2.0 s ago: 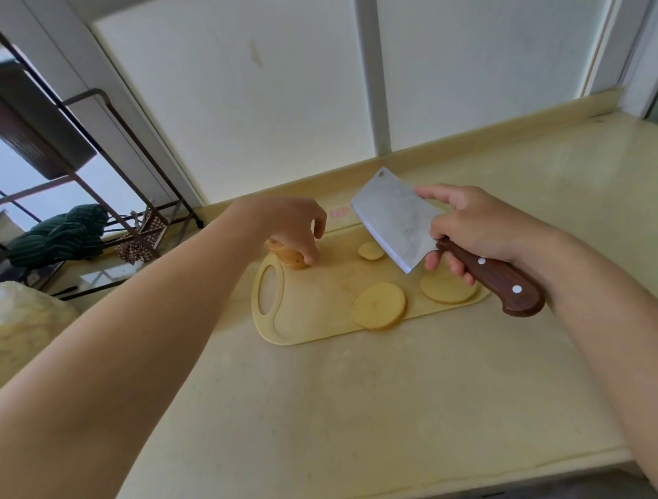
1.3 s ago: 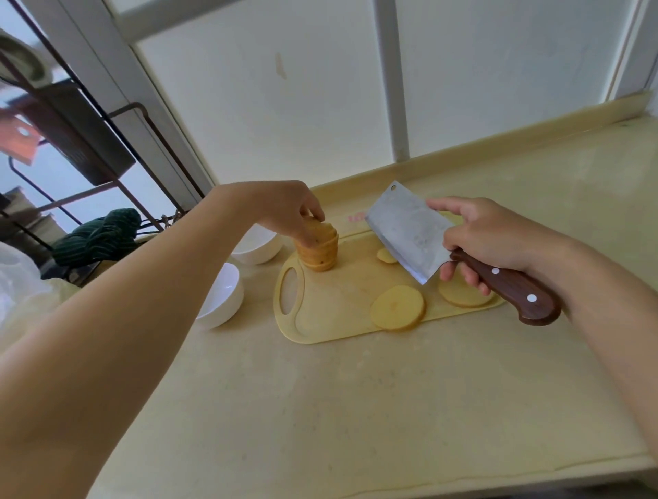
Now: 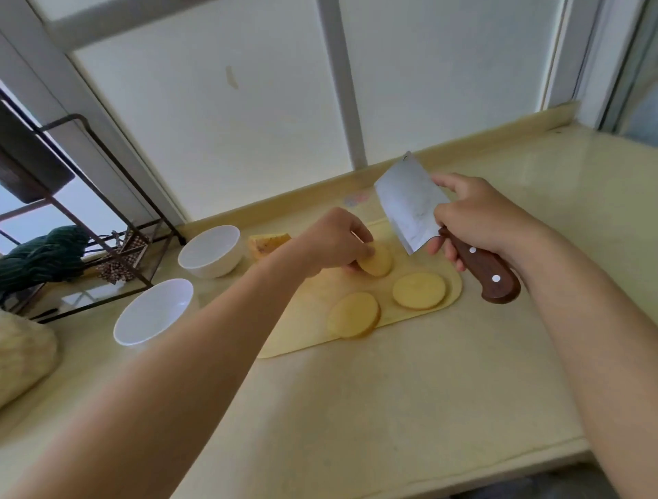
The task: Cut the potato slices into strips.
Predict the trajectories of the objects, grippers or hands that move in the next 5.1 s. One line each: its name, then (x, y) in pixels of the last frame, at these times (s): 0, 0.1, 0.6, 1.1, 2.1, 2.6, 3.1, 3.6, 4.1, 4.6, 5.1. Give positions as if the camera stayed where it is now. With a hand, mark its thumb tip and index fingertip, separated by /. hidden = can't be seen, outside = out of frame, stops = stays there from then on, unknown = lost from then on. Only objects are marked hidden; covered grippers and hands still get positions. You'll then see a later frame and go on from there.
cleaver with wooden handle: (428, 219) (428, 219) (428, 223) (448, 209) (427, 218) (426, 218) (425, 219) stops
large round potato slice: (354, 315) (354, 315) (366, 309) (425, 288) (271, 228) (275, 230) (276, 227) (277, 226) (281, 229) (302, 237) (304, 238)
large round potato slice: (419, 290) (419, 290) (419, 290) (437, 292) (272, 235) hidden hidden hidden hidden hidden hidden
left hand: (371, 250)/(369, 246) (363, 244)/(360, 239) (383, 329)/(378, 282) (435, 311)/(435, 271) (278, 240)/(292, 227) (279, 242)/(302, 224) (289, 251)/(294, 232) (296, 241)/(301, 229) (287, 250)/(303, 222) (293, 220)/(308, 213) (323, 237)/(309, 229)
right hand: (446, 218)/(414, 177) (448, 217)/(417, 175) (444, 222)/(417, 182) (460, 208)/(449, 158) (445, 215)/(424, 165) (443, 216)/(423, 166) (442, 217)/(425, 166) (440, 221)/(417, 171) stops

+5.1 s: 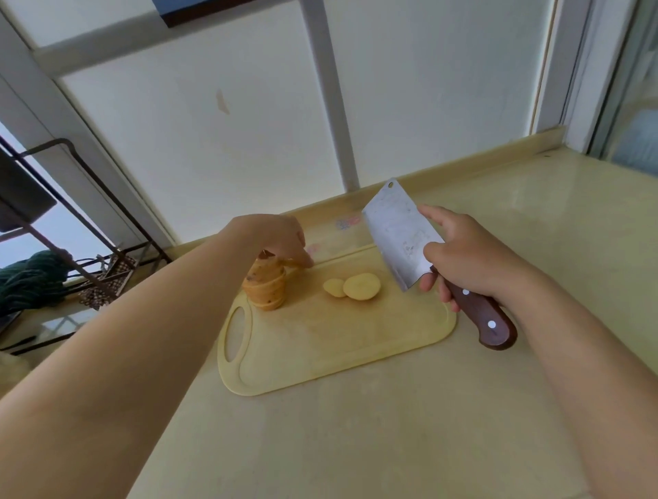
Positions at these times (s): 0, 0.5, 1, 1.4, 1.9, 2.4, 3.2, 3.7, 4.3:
cleaver with wooden handle: (418, 252) (417, 255) (414, 259) (415, 260) (414, 260) (414, 260) stops
large round potato slice: (295, 263) (264, 245) (263, 252) (266, 253) (266, 257) (267, 260) hidden hidden hidden
stack of potato slices: (264, 285) (264, 285) (264, 285) (264, 285) (264, 287) (264, 289) (253, 274) (247, 266) (281, 303)
left hand: (315, 262)/(300, 253) (297, 248)/(297, 239) (273, 261)/(282, 240) (274, 275)/(287, 247) (282, 302)/(287, 259) (280, 303)/(288, 264) (257, 327)/(291, 288) (259, 307)/(270, 287) (274, 308)/(282, 281)
right hand: (436, 249)/(411, 197) (432, 252)/(407, 201) (430, 257)/(405, 206) (430, 257)/(405, 207) (429, 256)/(404, 206) (429, 257)/(403, 207) stops

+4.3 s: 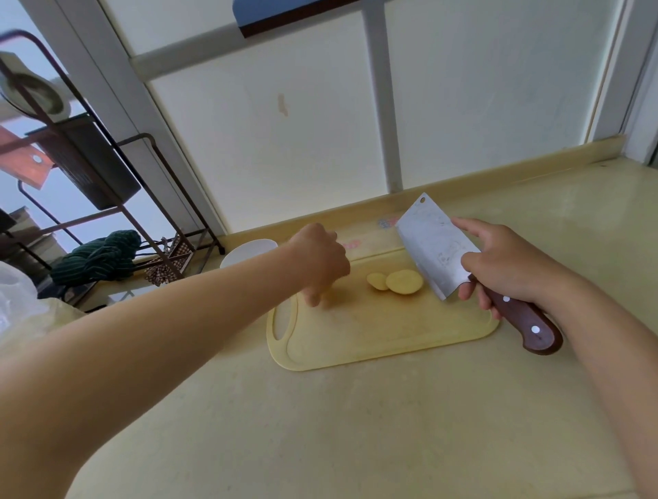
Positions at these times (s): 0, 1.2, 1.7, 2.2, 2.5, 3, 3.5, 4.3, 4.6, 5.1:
cleaver with wooden handle: (455, 263) (454, 265) (456, 263) (466, 257) (469, 253) (482, 271) (496, 300) (461, 275) (479, 300) (452, 278)
medium potato slice: (404, 281) (404, 281) (404, 281) (409, 283) (427, 294) (437, 293) (437, 297) (434, 297) stops
stack of potato slices: (325, 292) (322, 265) (320, 264) (317, 270) stops
left hand: (319, 295)/(327, 272) (346, 262)/(312, 232) (346, 278)/(310, 230) (413, 304)/(415, 270) (432, 309)/(429, 286) (435, 307)/(435, 299) (429, 306)/(433, 306) (427, 306)/(429, 308) (427, 306)/(426, 311) (421, 305)/(423, 309)
right hand: (471, 259)/(447, 212) (471, 262)/(439, 217) (472, 261)/(443, 216) (484, 257)/(457, 213) (487, 254)/(464, 207) (497, 266)/(461, 214) (497, 289)/(451, 233) (471, 273)/(433, 218) (479, 290)/(434, 237) (464, 274)/(427, 221)

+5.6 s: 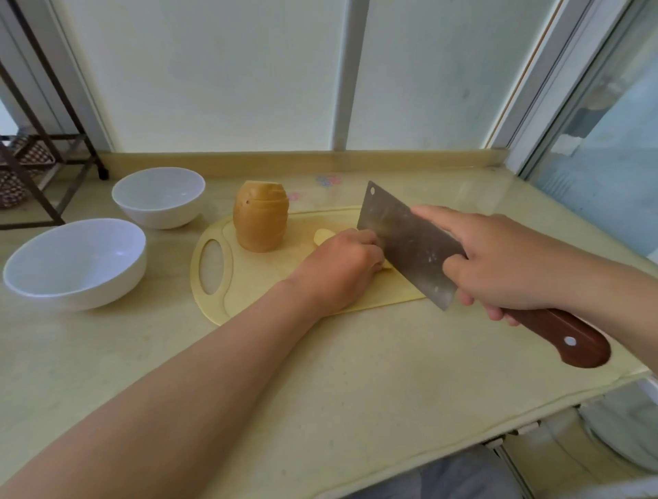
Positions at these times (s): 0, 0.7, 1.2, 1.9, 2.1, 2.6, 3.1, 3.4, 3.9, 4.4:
cleaver with wooden handle: (442, 264) (440, 226) (462, 256) (438, 238) (455, 233) (462, 238) (422, 231) (457, 225) (483, 239) (483, 256)
medium potato slice: (386, 262) (390, 255) (391, 255) (391, 259) (394, 259) (400, 264) (394, 267) (394, 267) (396, 263) (399, 263)
left hand: (379, 259)/(379, 264) (375, 258)/(370, 264) (376, 262)/(381, 238) (386, 269)/(391, 242) (379, 267)/(397, 242) (401, 272)/(386, 260) (383, 216)/(408, 210) (375, 218)/(380, 214) (378, 242)/(389, 227) (382, 240)/(396, 224)
right hand: (448, 254)/(403, 198) (458, 225)/(426, 165) (483, 254)/(453, 200) (452, 231)/(419, 179) (472, 228)/(443, 173) (479, 235)/(448, 182) (439, 237)/(422, 193) (472, 232)/(459, 190) (496, 245)/(483, 198) (499, 257)/(476, 196)

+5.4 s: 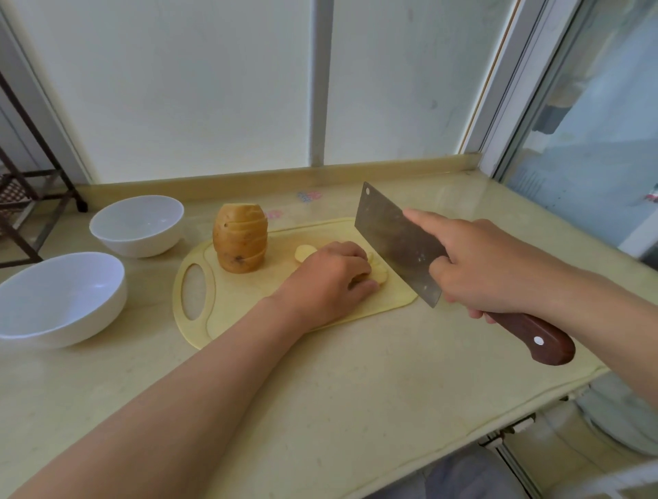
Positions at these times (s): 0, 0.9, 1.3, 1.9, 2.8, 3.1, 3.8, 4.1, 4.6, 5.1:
cleaver with wooden handle: (429, 262) (429, 275) (386, 250) (416, 266) (366, 243) (395, 261) (435, 267) (443, 275) (391, 285) (388, 284)
medium potato slice: (374, 272) (374, 276) (373, 275) (370, 273) (365, 276) (360, 270) (368, 270) (370, 270) (365, 262) hidden
left hand: (376, 282)/(367, 277) (375, 281)/(366, 281) (369, 284)/(361, 282) (363, 281)/(358, 280) (358, 278)/(355, 276) (353, 272)/(352, 272) (354, 278)/(354, 262) (375, 284)/(360, 235) (361, 270)/(362, 237) (375, 255)/(372, 259)
right hand: (439, 255)/(399, 201) (431, 265)/(390, 213) (396, 246)/(368, 198) (423, 254)/(385, 198) (373, 246)/(345, 193) (395, 253)/(362, 203) (451, 269)/(435, 230) (459, 280)/(437, 231) (402, 285)/(385, 238) (400, 285)/(386, 243)

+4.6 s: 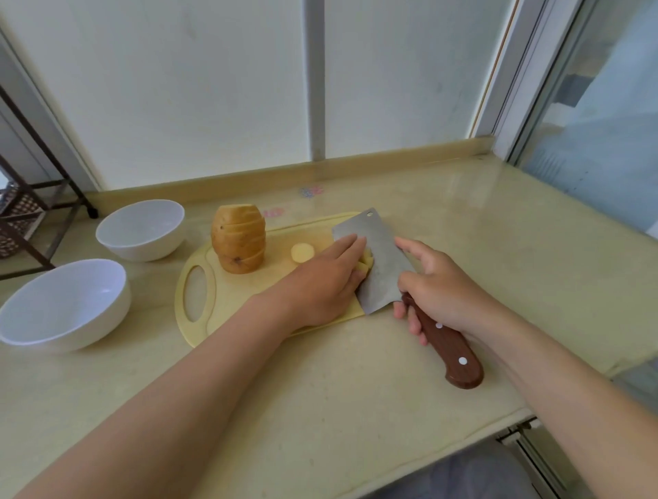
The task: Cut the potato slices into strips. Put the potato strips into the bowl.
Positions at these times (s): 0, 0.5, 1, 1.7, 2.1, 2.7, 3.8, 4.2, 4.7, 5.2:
cleaver with wooden handle: (392, 282) (390, 281) (399, 272) (243, 177) (192, 202) (246, 190) (413, 258) (412, 254) (406, 255) (402, 255)
medium potato slice: (365, 259) hidden hidden hidden hidden (146, 235) stops
small potato end slice: (302, 252) (302, 252) (302, 252) (302, 252) (302, 252) (302, 252) (353, 265) (367, 267) stops
left hand: (361, 267)/(362, 233) (375, 252)/(373, 255) (381, 244)/(378, 263) (213, 143)/(224, 165) (150, 180)/(153, 203) (130, 177)/(144, 174) (351, 270)/(340, 276) (357, 274)/(364, 267) (346, 272)/(363, 269) (364, 275)/(368, 270)
right hand: (403, 282)/(385, 233) (401, 282)/(387, 238) (410, 275)/(399, 240) (250, 171)/(236, 149) (200, 195)/(192, 186) (257, 186)/(232, 158) (428, 249)/(396, 200) (420, 245)/(388, 195) (411, 244)/(380, 198) (410, 247)/(377, 199)

